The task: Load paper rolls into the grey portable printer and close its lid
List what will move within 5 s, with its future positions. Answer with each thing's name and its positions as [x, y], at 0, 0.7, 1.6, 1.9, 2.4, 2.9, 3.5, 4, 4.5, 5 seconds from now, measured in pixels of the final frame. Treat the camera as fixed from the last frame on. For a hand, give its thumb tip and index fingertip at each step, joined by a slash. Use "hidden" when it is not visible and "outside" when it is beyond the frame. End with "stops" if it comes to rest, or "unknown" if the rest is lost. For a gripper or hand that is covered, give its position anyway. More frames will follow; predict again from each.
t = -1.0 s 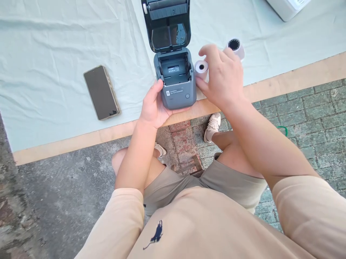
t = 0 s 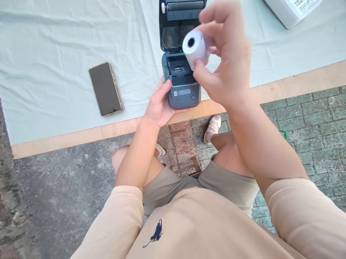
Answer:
white paper roll with small core: [196, 49] [185, 72] [179, 75] [179, 78] [183, 81] [187, 97] [187, 98] [180, 89] [188, 82] [228, 39]
left hand: [170, 77]/[182, 76] [177, 79]/[182, 75] [169, 78]/[181, 79] [175, 82]/[178, 80] [182, 88]/[178, 78] [183, 95]/[178, 80] [165, 74]/[182, 76] [159, 70]/[182, 73] [174, 76]/[184, 77] [164, 74]/[183, 77]
right hand: [202, 70]/[194, 36] [195, 78]/[177, 71] [195, 74]/[186, 76] [190, 90]/[184, 92] [204, 61]/[205, 59] unknown

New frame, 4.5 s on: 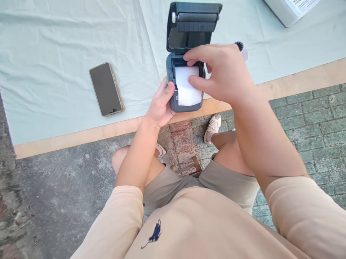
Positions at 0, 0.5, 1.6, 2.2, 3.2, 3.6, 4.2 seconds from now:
white paper roll with small core: [188, 81] [227, 38] [207, 75] stops
white paper roll with wide black core: [242, 50] [242, 50] [242, 50] [263, 38] [188, 74] [179, 76] [183, 84]
left hand: [174, 75]/[183, 76] [163, 73]/[182, 77] [163, 73]/[184, 75] [164, 73]/[185, 71] [172, 79]/[181, 78] [169, 76]/[183, 77] [182, 90]/[181, 78]
right hand: [196, 79]/[185, 71] [219, 49]/[212, 38] [241, 54]/[263, 36] [256, 48]/[262, 27] [186, 79]/[186, 76] [177, 79]/[184, 91] [211, 53]/[207, 50]

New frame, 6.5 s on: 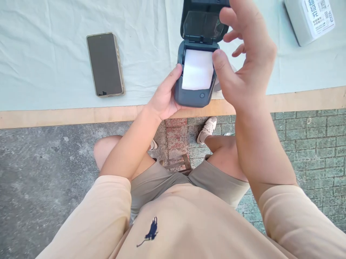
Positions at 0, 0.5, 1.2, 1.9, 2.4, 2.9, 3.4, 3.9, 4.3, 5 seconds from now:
grey portable printer: [197, 69] [200, 73] [199, 68] [200, 69] [199, 69] [200, 70] [200, 74] [200, 74] [200, 74] [203, 73]
white paper roll with small core: [227, 73] [227, 73] [227, 73] [227, 73] [230, 67] [267, 40] [211, 66] [212, 69] [204, 69] [206, 84]
white paper roll with wide black core: [197, 68] [206, 79] [240, 71] [268, 64] stops
left hand: [182, 62]/[200, 65] [190, 69]/[199, 71] [181, 62]/[200, 69] [182, 63]/[201, 68] [182, 64]/[200, 70] [184, 64]/[202, 68] [191, 68]/[200, 69] [189, 71]/[197, 71] [191, 68]/[199, 71] [200, 93]/[198, 73]
right hand: [221, 57]/[212, 34] [211, 82]/[202, 66] unknown

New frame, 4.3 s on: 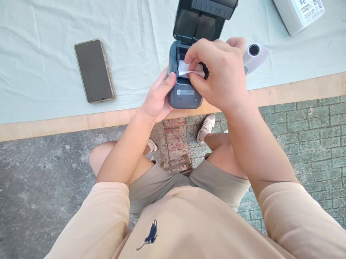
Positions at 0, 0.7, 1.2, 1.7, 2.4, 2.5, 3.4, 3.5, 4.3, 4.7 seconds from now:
grey portable printer: [187, 73] [190, 72] [191, 74] [189, 74] [182, 68] [185, 69] [180, 66] [181, 66] [181, 69] [182, 69]
white paper roll with small core: [188, 68] [191, 82] [189, 96] [187, 97] [181, 74] [185, 71] [230, 48] [227, 51] [214, 65] [214, 65]
white paper roll with wide black core: [254, 57] [254, 57] [254, 57] [254, 57] [254, 57] [254, 57] [254, 57] [254, 57] [254, 57] [294, 23]
left hand: [177, 68]/[186, 70] [189, 93]/[185, 73] [189, 95]/[184, 71] [172, 64]/[187, 57] [166, 62]/[187, 65] [165, 62]/[188, 66] [161, 57]/[186, 66] [162, 59]/[186, 66] [162, 55]/[185, 64] [165, 56]/[184, 65]
right hand: [202, 76]/[188, 70] [229, 47]/[236, 0] [197, 73]/[202, 41] [191, 76]/[195, 40] [218, 32]/[203, 39] [217, 42]/[208, 30] [229, 42]/[227, 40] [212, 59]/[223, 47] [237, 67]/[265, 42] [207, 72]/[220, 48]

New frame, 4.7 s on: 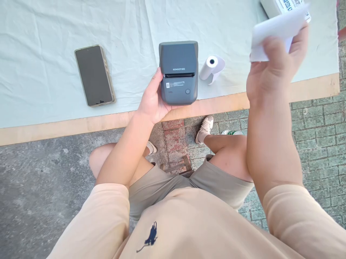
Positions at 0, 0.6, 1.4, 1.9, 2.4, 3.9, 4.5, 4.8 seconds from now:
grey portable printer: [179, 73] [184, 71] [186, 76] [185, 74] [188, 79] [189, 78] [182, 72] [182, 71]
white paper roll with wide black core: [278, 32] [204, 75] [186, 72] [185, 80] [186, 98] [192, 85] [253, 33] [248, 48]
left hand: [162, 61]/[181, 69] [169, 66]/[184, 74] [173, 72]/[182, 79] [179, 89]/[180, 75] [183, 95]/[182, 77] [178, 76]/[187, 74] [164, 64]/[183, 73] [162, 63]/[183, 73]
right hand: [203, 76]/[214, 53] [202, 95]/[198, 75] [197, 76]/[188, 78] [212, 56]/[207, 51] [203, 65]/[197, 37] [200, 85]/[188, 66] [253, 48]/[235, 47] [255, 47]/[232, 47]

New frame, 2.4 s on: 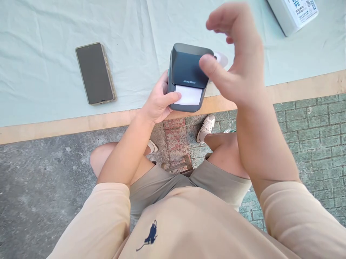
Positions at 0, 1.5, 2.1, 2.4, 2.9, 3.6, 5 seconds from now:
grey portable printer: [190, 77] [191, 76] [184, 69] [183, 69] [184, 69] [184, 69] [184, 72]
white paper roll with small core: [220, 60] [220, 60] [220, 60] [220, 60] [220, 60] [214, 62] [179, 76]
white paper roll with wide black core: [188, 96] [195, 83] [258, 28] [251, 44] hidden hidden [246, 52]
left hand: [185, 93]/[184, 75] [180, 73]/[189, 71] [166, 62]/[185, 71] [164, 61]/[185, 70] [164, 61]/[185, 70] [162, 63]/[185, 70] [179, 79]/[179, 72]
right hand: [205, 62]/[200, 33] [203, 83]/[190, 63] [257, 44]/[238, 44] [259, 44]/[235, 44] unknown

